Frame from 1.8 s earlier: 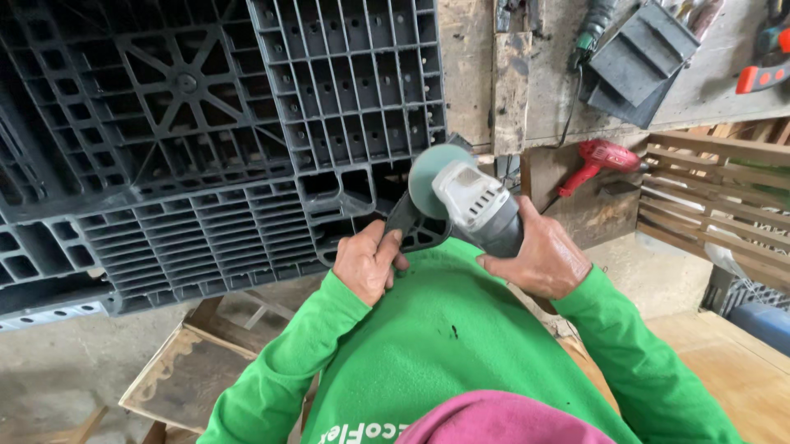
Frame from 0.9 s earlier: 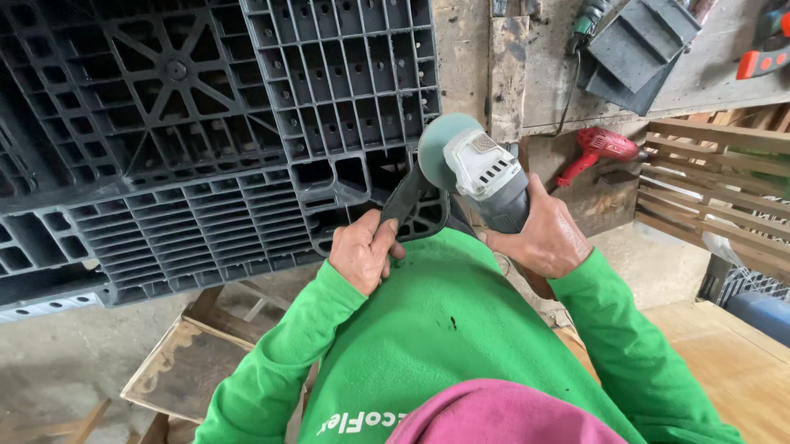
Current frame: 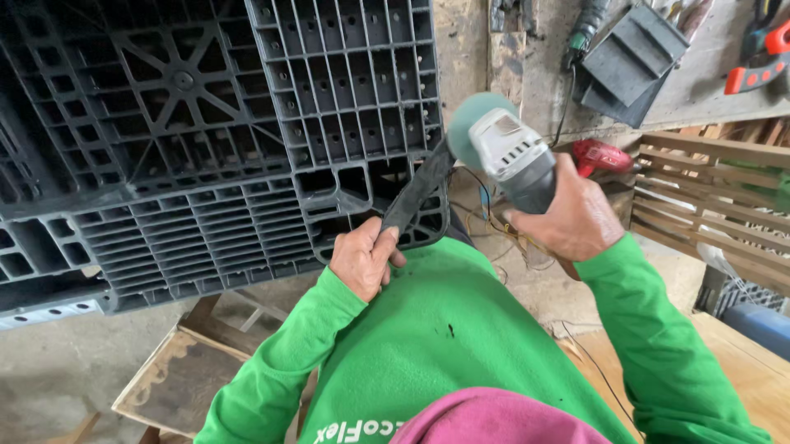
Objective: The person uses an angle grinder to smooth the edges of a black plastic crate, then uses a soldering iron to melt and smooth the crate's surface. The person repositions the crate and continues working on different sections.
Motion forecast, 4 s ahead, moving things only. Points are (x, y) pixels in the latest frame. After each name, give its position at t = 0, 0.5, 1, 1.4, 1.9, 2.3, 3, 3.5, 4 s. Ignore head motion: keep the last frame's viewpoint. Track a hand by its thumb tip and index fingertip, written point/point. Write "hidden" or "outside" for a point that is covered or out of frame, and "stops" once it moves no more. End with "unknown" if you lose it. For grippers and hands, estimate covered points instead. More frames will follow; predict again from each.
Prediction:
angle grinder with green disc: (520, 168) (480, 199) (503, 176) (486, 183) (484, 185) (580, 204) (563, 204) (543, 204) (524, 205)
black plastic strip: (411, 196) (405, 199) (409, 193) (405, 194) (404, 195) (398, 187) (381, 150) (387, 174) (393, 187)
left hand: (396, 232)/(390, 249) (395, 229)/(388, 247) (395, 229)/(388, 246) (395, 229)/(388, 245) (394, 231)/(387, 245) (373, 215)/(368, 220) (369, 181)/(344, 130) (373, 188)/(358, 177) (394, 194)/(366, 205)
right hand: (512, 216)/(550, 175) (500, 237)/(509, 180) (510, 219)/(534, 159) (504, 221)/(517, 163) (502, 225)/(517, 171) (549, 226)/(580, 180) (531, 229)/(554, 196) (516, 237)/(539, 186) (500, 240)/(525, 193)

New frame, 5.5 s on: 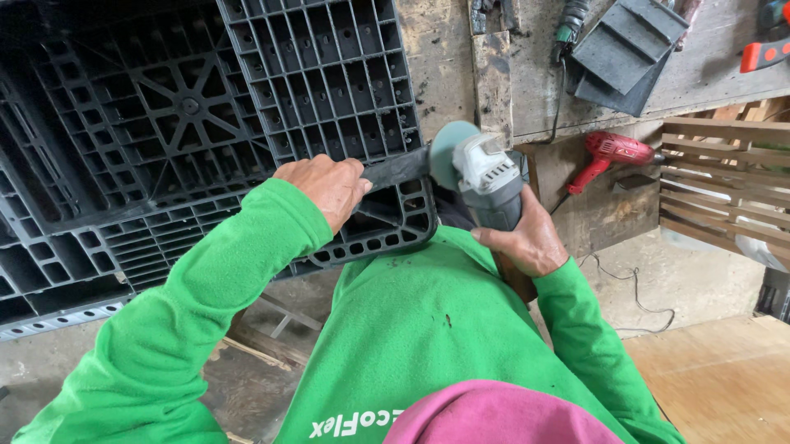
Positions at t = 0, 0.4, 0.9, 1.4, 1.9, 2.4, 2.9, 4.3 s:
angle grinder with green disc: (494, 195) (496, 188) (482, 189) (488, 185) (532, 190) (510, 185) (509, 190) (495, 192)
black plastic strip: (374, 176) (379, 184) (383, 181) (384, 178) (356, 162) (348, 164) (378, 155) (370, 163)
left hand: (367, 185)/(341, 197) (367, 196)/(351, 208) (376, 195)/(362, 201) (377, 192)/(365, 200) (267, 152)/(281, 145) (301, 215)/(283, 197) (334, 206)/(332, 198) (318, 211)/(322, 207)
right hand: (475, 234)/(499, 184) (484, 227)/(515, 188) (471, 233)/(506, 187) (475, 231)/(511, 191) (509, 220)/(527, 185) (488, 217)/(505, 175) (483, 227)/(504, 169) (473, 229)/(507, 189)

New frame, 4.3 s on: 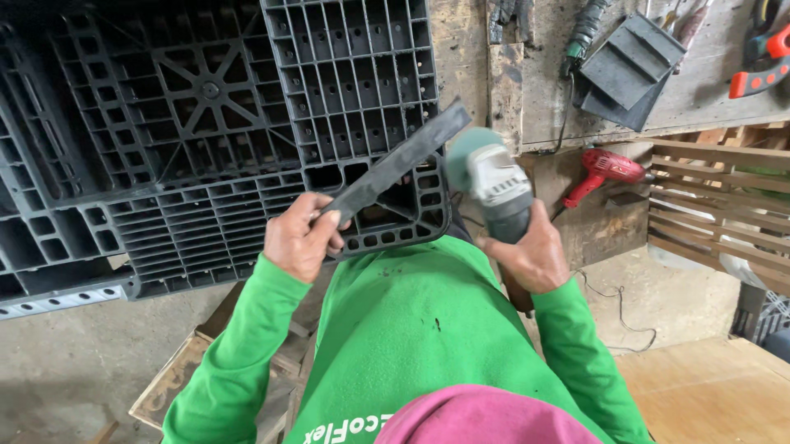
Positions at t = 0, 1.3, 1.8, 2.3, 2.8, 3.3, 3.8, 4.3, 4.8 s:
angle grinder with green disc: (505, 207) (530, 202) (532, 197) (540, 204) (528, 224) (533, 203) (596, 213) (598, 236) (598, 247)
black plastic strip: (388, 170) (403, 158) (389, 145) (390, 134) (388, 138) (372, 113) stops
left hand: (333, 213)/(337, 209) (345, 194)/(340, 175) (330, 186)/(326, 171) (362, 190)/(344, 155) (386, 161)/(390, 153) (480, 273)/(483, 207) (496, 277)/(536, 241) (531, 272)/(557, 240) (569, 277)/(557, 246)
right hand: (482, 241)/(516, 205) (536, 223)/(521, 207) (534, 219)/(520, 202) (533, 231)/(529, 208) (518, 246)/(517, 219) (524, 220)/(525, 194) (591, 215)/(560, 203) (592, 235)/(572, 230) (604, 241)/(593, 245)

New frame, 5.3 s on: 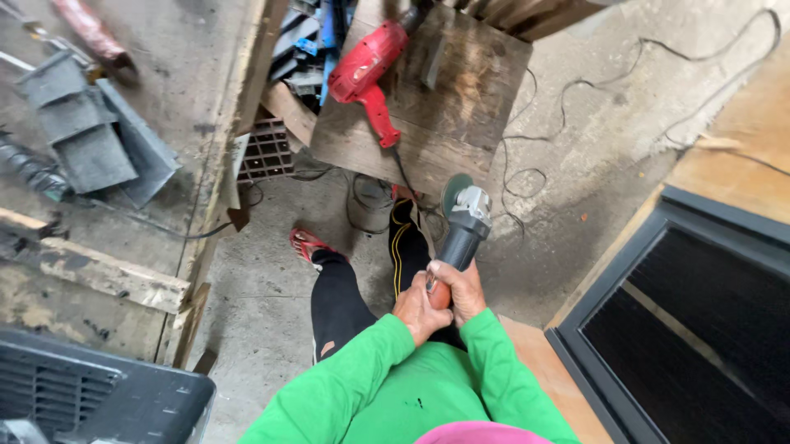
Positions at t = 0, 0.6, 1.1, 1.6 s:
angle grinder with green disc: (459, 241) (338, 236) (245, 301) (392, 273)
left hand: (452, 314)/(432, 276) (354, 319)/(319, 286) (287, 371)/(245, 344) (389, 344)/(368, 313)
right hand: (436, 265)/(449, 249) (325, 263)/(330, 253) (225, 344)/(231, 327) (369, 293)/(377, 283)

